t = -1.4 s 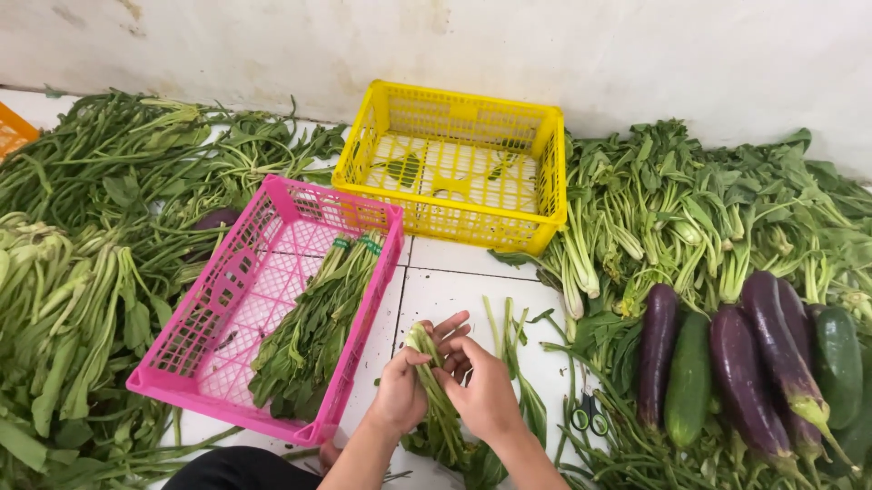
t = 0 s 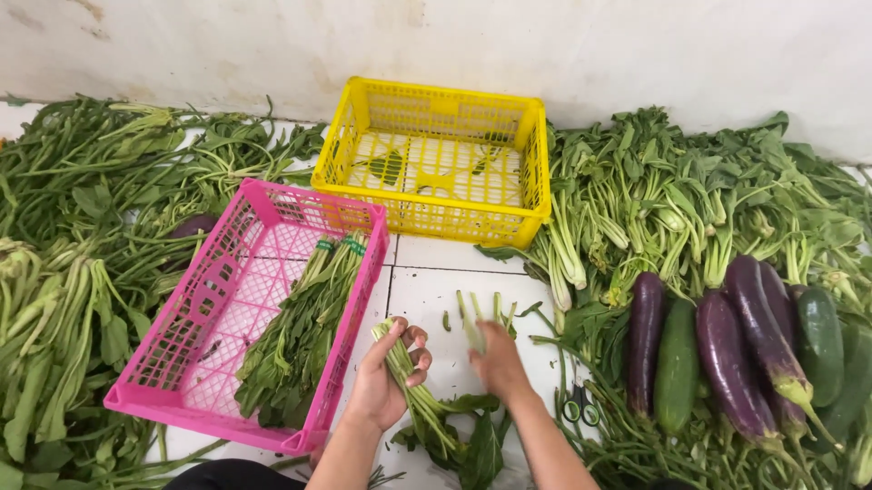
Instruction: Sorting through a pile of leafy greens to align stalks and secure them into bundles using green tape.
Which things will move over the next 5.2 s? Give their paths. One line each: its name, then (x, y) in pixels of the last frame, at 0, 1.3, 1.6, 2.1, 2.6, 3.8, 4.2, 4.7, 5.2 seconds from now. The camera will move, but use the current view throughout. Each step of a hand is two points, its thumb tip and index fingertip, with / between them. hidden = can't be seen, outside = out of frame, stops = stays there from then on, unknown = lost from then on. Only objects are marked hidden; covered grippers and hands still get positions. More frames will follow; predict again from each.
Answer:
bunch of leafy green stalks: (420, 397) (421, 392) (415, 371) (395, 379) (395, 376) (383, 371) (381, 374) (363, 383) (331, 385)
few leafy green stalks: hidden hidden hidden hidden hidden hidden hidden (409, 353) (440, 323)
left hand: (398, 326)/(401, 327) (390, 337)/(400, 334) (367, 318)/(408, 325) (335, 303)/(366, 318) (363, 322)/(380, 297) (364, 323)/(386, 275) (362, 320)/(385, 288) (344, 338)/(367, 283) (287, 325)/(317, 305)
right hand: (471, 353)/(477, 320) (454, 343)/(455, 339) (413, 370)/(414, 354) (472, 324)/(470, 317) (471, 324)/(478, 326) (378, 345)/(382, 331) (388, 334)/(390, 330) (401, 330)/(413, 328) (438, 282)/(442, 286)

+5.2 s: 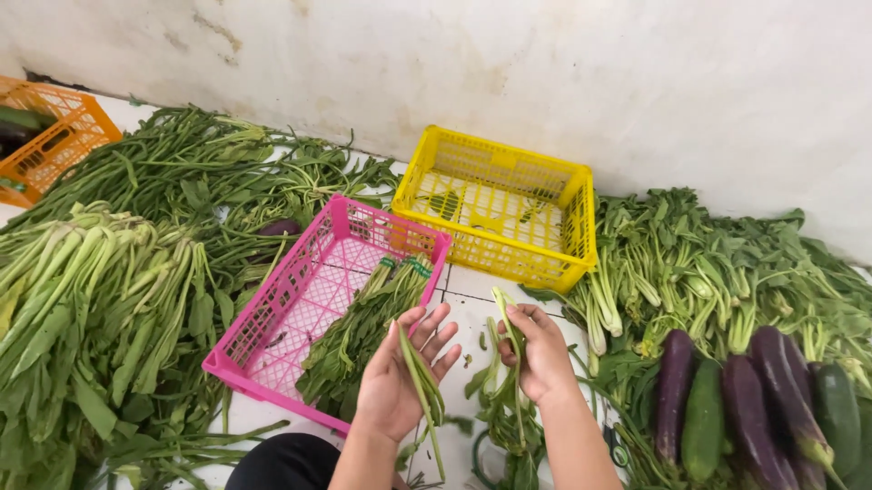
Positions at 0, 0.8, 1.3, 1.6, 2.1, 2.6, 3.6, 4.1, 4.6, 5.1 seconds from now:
bunch of leafy green stalks: (422, 381) (435, 367) (435, 369) (436, 370) stops
few leafy green stalks: (510, 347) (477, 358) (472, 361) (469, 359) (469, 359) (464, 357) (477, 348) (471, 357) stops
pale leafy green stalk: hidden hidden hidden hidden hidden hidden (497, 349) (480, 358) (487, 367) (508, 359)
left hand: (392, 324)/(419, 311) (404, 313)/(441, 298) (405, 317)/(441, 302) (406, 315)/(441, 301) (410, 315)/(443, 301) stops
right hand: (514, 310)/(516, 314) (467, 352)/(481, 327) (481, 386)/(488, 364) (486, 394)/(493, 382) (486, 378)/(485, 368) (469, 346)/(473, 348) (490, 363)/(494, 342) (465, 380)/(459, 360) (483, 356)/(490, 362) (506, 362)/(512, 358)

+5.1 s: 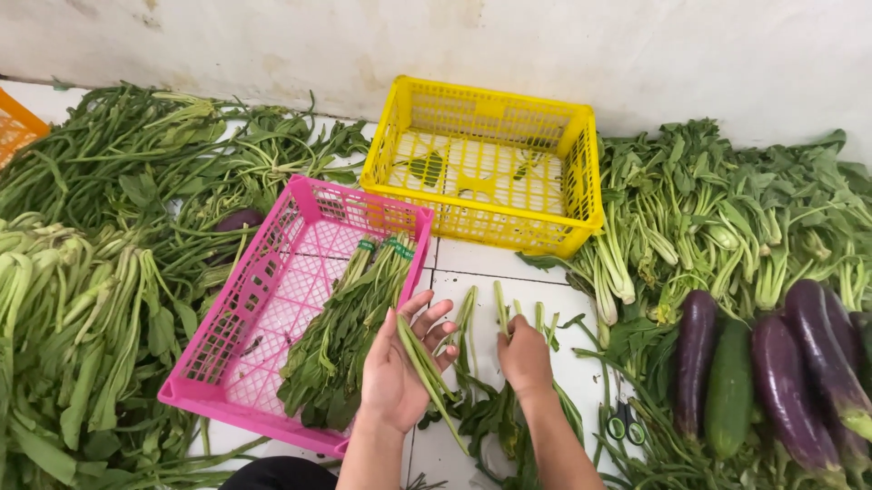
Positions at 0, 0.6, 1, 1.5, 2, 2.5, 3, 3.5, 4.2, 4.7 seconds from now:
bunch of leafy green stalks: (425, 367) (422, 369) (409, 365) (408, 363) (430, 379) (449, 367) (444, 352) stops
roll of green tape: (495, 460) (495, 460) (495, 460) (495, 460) (495, 460) (495, 460) (495, 460) (513, 471) (533, 477) (537, 422)
left hand: (390, 312)/(427, 293) (383, 311)/(419, 291) (362, 309)/(400, 287) (365, 308)/(404, 287) (397, 309)/(426, 289) (384, 317)/(398, 293) (475, 381)/(484, 389) (479, 484)/(484, 467) outside (519, 453)/(530, 446)
right hand: (504, 338)/(510, 332) (480, 391)/(487, 395) (447, 404)/(471, 407) (459, 423)/(467, 417) (426, 396)/(423, 411) (440, 355)/(449, 364) (485, 377)/(484, 359) (530, 476)/(530, 459) (560, 451)/(553, 444) (549, 422)/(539, 387)

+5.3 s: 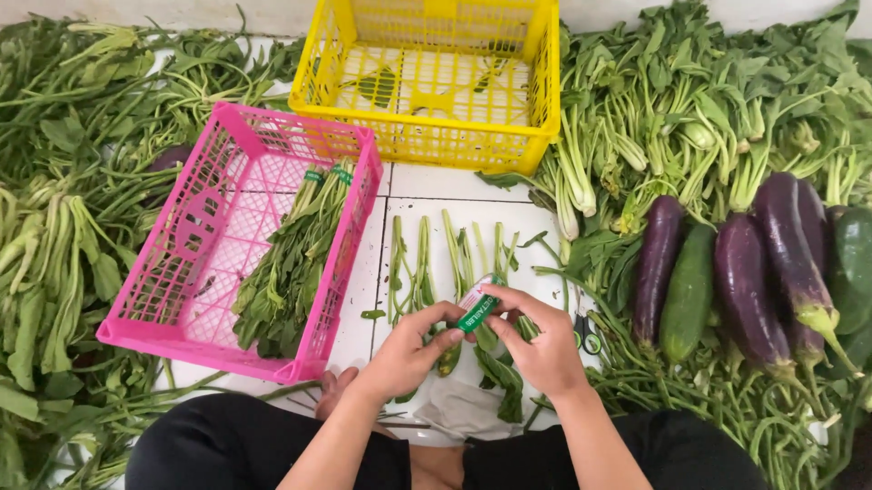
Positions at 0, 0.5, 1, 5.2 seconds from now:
roll of green tape: (477, 308) (469, 305) (469, 313) (459, 333)
left hand: (462, 336)/(469, 329) (476, 350)/(470, 344) (479, 357)/(469, 349) (345, 461)/(333, 438)
right hand: (487, 319)/(480, 288) (493, 313)/(480, 295) (477, 337)/(473, 312) (462, 327)/(458, 319)

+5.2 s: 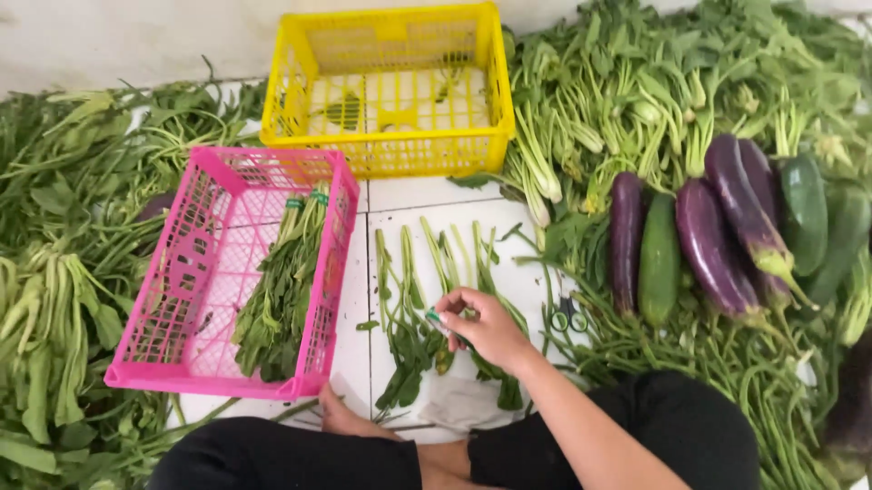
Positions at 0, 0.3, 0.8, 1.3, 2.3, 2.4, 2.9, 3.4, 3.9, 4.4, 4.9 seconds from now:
roll of green tape: (441, 325) (439, 321) (448, 310) (448, 303) (440, 281) (440, 285) (461, 294) (471, 300) (483, 298) stops
left hand: (349, 463)/(336, 442) (350, 389)/(330, 373) (340, 384)/(340, 369) (336, 387)/(343, 378) (449, 312)/(448, 295) (449, 313)/(458, 302) (452, 308)/(459, 323) (450, 305)/(453, 326) (454, 311)/(473, 315) (458, 310)/(470, 319) (458, 317)/(473, 316)
right hand: (443, 318)/(439, 312) (442, 318)/(436, 313) (451, 306)/(443, 298) (453, 316)/(449, 294) (452, 319)/(461, 304) (467, 311)/(464, 284) (476, 297)/(465, 275) (469, 311)/(463, 290) (486, 307)/(481, 287) (479, 320)/(480, 297) (497, 309)/(477, 295)

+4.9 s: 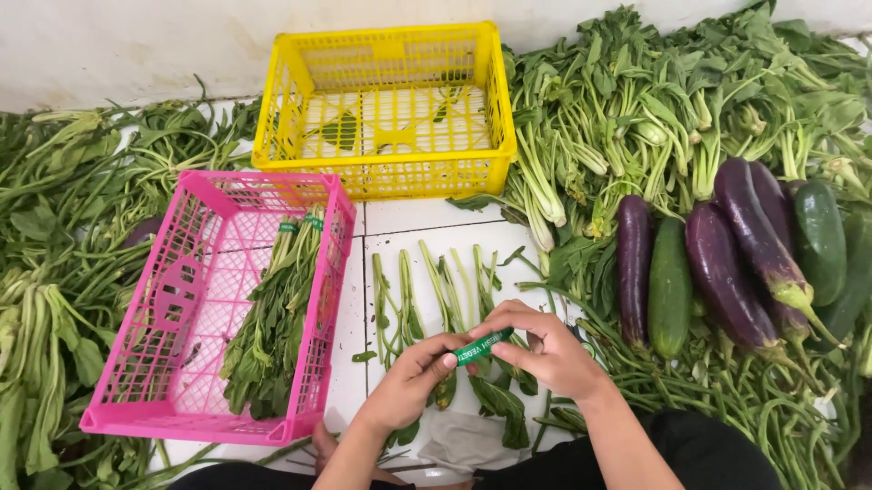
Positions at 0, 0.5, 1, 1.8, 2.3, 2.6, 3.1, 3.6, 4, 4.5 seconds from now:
roll of green tape: (484, 346) (481, 341) (481, 351) (484, 355) (488, 354) (469, 334) (458, 325) stops
left hand: (455, 359)/(472, 358) (453, 361)/(468, 358) (455, 361)/(463, 354) (465, 366)/(465, 365) (465, 369)/(475, 377) (468, 363)/(476, 342) (468, 365)/(469, 330) (466, 365)/(471, 337) stops
right hand: (496, 353)/(475, 339) (495, 350)/(480, 322) (482, 371)/(474, 352) (495, 366)/(473, 354) (498, 357)/(478, 351) (476, 346)/(473, 334) (477, 354)/(472, 335) (474, 353)/(465, 336) (474, 354)/(469, 347) (474, 353)/(468, 346)

